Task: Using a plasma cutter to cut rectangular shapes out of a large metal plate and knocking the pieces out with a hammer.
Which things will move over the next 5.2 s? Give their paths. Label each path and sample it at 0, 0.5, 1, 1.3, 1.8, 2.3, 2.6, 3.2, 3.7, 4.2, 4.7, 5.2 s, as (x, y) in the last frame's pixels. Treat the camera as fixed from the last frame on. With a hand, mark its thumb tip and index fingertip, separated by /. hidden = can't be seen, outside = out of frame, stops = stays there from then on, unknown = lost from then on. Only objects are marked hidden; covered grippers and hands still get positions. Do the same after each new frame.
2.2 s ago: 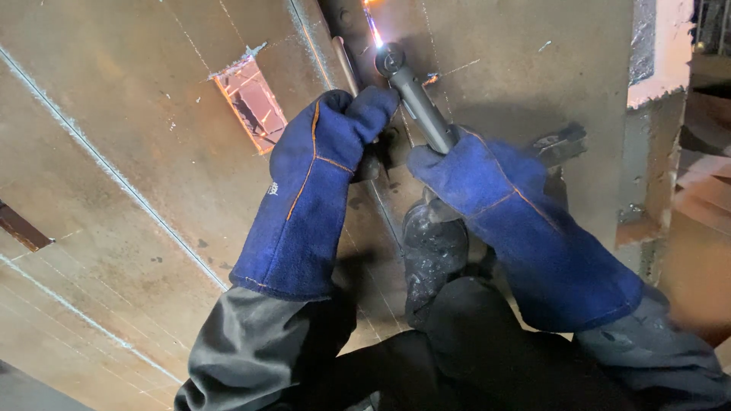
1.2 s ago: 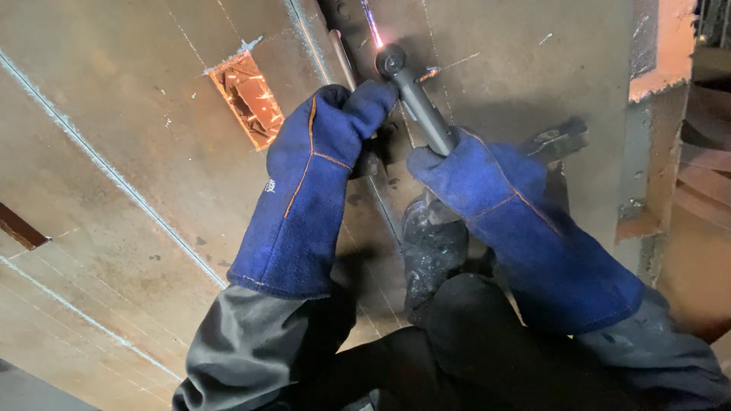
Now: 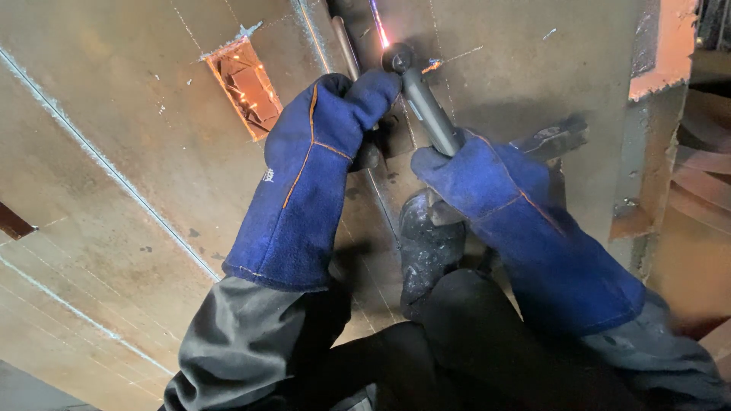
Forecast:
gray plasma cutting torch with red ring: (424, 103) (426, 101) (425, 101) (427, 105) (428, 106) (433, 107) (437, 104) (440, 111) (437, 112) (444, 107) (453, 97) (516, 146)
steel straightedge guide with handle: (358, 62) (358, 55) (357, 54) (356, 55) (355, 54) (358, 51) (358, 44) (364, 41) (361, 37) (365, 38) (364, 33) (345, 46)
left hand: (394, 91)/(396, 90) (394, 84)/(393, 85) (395, 83)/(397, 84) (393, 82)/(392, 83) (398, 69)/(407, 69) (393, 76)/(392, 76) (402, 84)/(400, 83) (401, 68)/(400, 66) (400, 68)/(400, 65) (399, 68)/(395, 65) (400, 65)/(391, 61) (381, 60)/(352, 90)
right hand: (420, 156)/(429, 169) (424, 172)/(434, 174) (426, 159)/(432, 170) (428, 165)/(446, 179) (423, 160)/(444, 181) (430, 165)/(442, 180) (438, 163)/(453, 178) (431, 164)/(447, 189) (434, 168)/(449, 180) (445, 161)/(461, 165) (452, 156)/(470, 172) (488, 196)/(486, 195)

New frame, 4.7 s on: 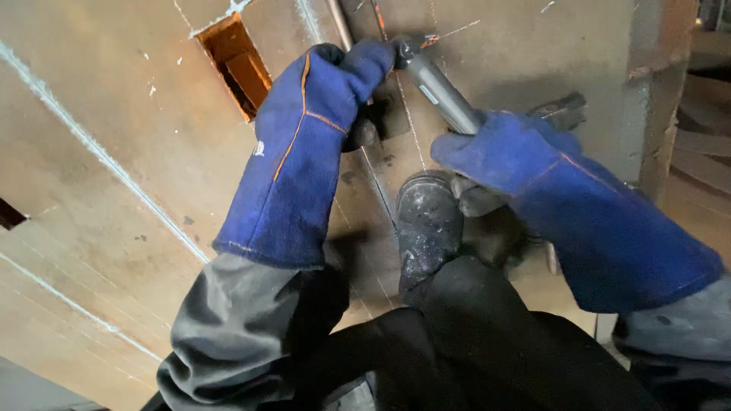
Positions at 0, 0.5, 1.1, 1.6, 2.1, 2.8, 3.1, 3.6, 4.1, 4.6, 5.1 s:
gray plasma cutting torch with red ring: (437, 87) (504, 136) (500, 105) (488, 93) (501, 78) (491, 75) (488, 57) outside outside stops
steel straightedge guide with handle: (354, 27) (324, 35) outside outside outside outside (357, 9) (355, 8) (355, 14) stops
left hand: (392, 59)/(382, 56) (360, 48)/(334, 81) (379, 20)/(362, 67) (376, 21)/(361, 69) (381, 18)/(361, 69) (385, 30)/(366, 75) (384, 39)/(366, 82) (390, 37)/(370, 86) (391, 39)/(378, 78) (387, 36)/(375, 79) (385, 36)/(376, 74)
right hand: (438, 148)/(457, 164) (477, 189)/(475, 188) (471, 154)/(469, 156) (467, 151)/(462, 148) (481, 137)/(471, 154) (464, 141)/(470, 132) (479, 139)/(468, 132) (431, 75)/(435, 87) (403, 76)/(416, 88) (406, 79)/(427, 90) (409, 72)/(426, 78)

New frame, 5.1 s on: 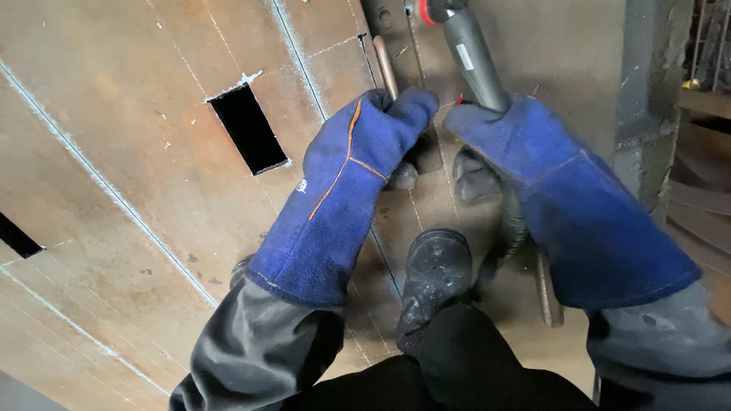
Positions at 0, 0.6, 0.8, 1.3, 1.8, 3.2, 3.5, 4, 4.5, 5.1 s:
gray plasma cutting torch with red ring: (471, 51) (447, 68) (448, 67) (449, 68) (452, 71) (453, 82) (453, 84) (456, 87) (456, 90) (461, 86)
right hand: (449, 120)/(461, 125) (434, 125)/(446, 134) (430, 120)/(448, 129) (440, 128)/(449, 132) (437, 128)/(445, 130) (443, 139)/(452, 129) (445, 144)/(457, 150) (449, 146)/(461, 156) stops

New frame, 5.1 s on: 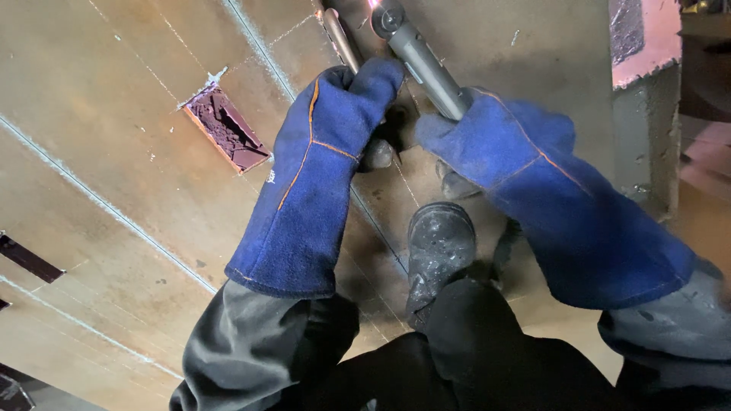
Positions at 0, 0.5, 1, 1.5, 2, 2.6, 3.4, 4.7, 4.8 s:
gray plasma cutting torch with red ring: (420, 60) (418, 61) (424, 63) (420, 61) (427, 61) (430, 66) (429, 71) (429, 77) (429, 78)
left hand: (391, 71)/(380, 100) (371, 103)/(365, 118) (366, 131)/(361, 139) (402, 64)/(395, 77) (407, 54)/(402, 63) (405, 60)/(403, 69) (394, 67)/(396, 65) stops
right hand: (421, 126)/(437, 137) (416, 121)/(438, 138) (421, 127)/(441, 141) (423, 125)/(449, 131) (423, 124)/(440, 138) (431, 128)/(459, 147) (427, 135)/(443, 149) stops

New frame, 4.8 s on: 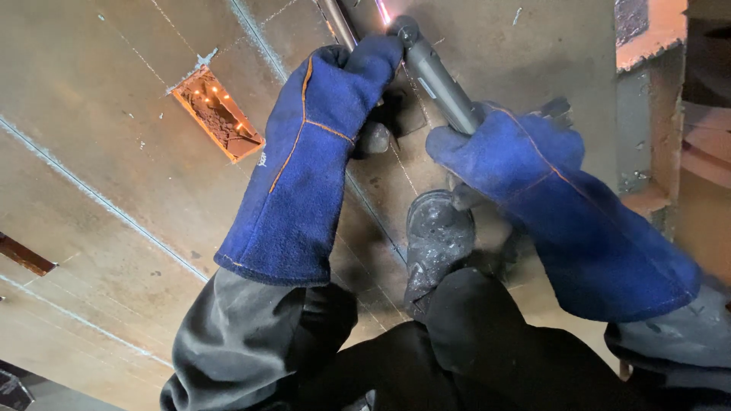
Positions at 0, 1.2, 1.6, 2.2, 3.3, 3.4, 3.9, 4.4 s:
gray plasma cutting torch with red ring: (434, 75) (439, 82) (442, 83) (444, 86) (447, 88) (447, 88) (443, 83) (455, 82)
left hand: (398, 54)/(398, 56) (402, 30)/(396, 35) (399, 43)/(395, 42) (393, 55)/(392, 50) (391, 55)/(393, 48) (391, 57)/(392, 50) (402, 44)/(406, 31) (402, 27)/(396, 22)
right hand: (430, 137)/(453, 149) (453, 158)/(458, 164) (578, 141)/(576, 144) (569, 175)/(567, 175) (470, 173)/(466, 171) (469, 175)/(465, 172) (453, 151)/(463, 162) (459, 151)/(478, 176)

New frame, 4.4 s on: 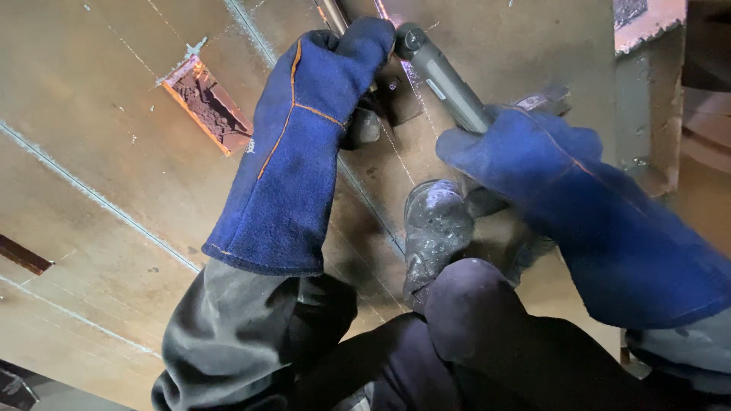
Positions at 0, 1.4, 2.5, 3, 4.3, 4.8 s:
gray plasma cutting torch with red ring: (441, 79) (511, 78) (505, 76) (496, 69) (480, 63) (478, 60)
steel straightedge guide with handle: (346, 10) (313, 46) (289, 99) stops
left hand: (390, 27)/(385, 22) (334, 65)/(323, 115) (470, 121)/(518, 124) (554, 165)/(549, 137) (539, 156)/(540, 130) (535, 163)/(531, 141)
right hand: (448, 148)/(469, 172) (497, 152)/(495, 152) (477, 173)/(473, 169) (467, 148)/(464, 144) (454, 135)/(472, 136) (448, 137)/(458, 145)

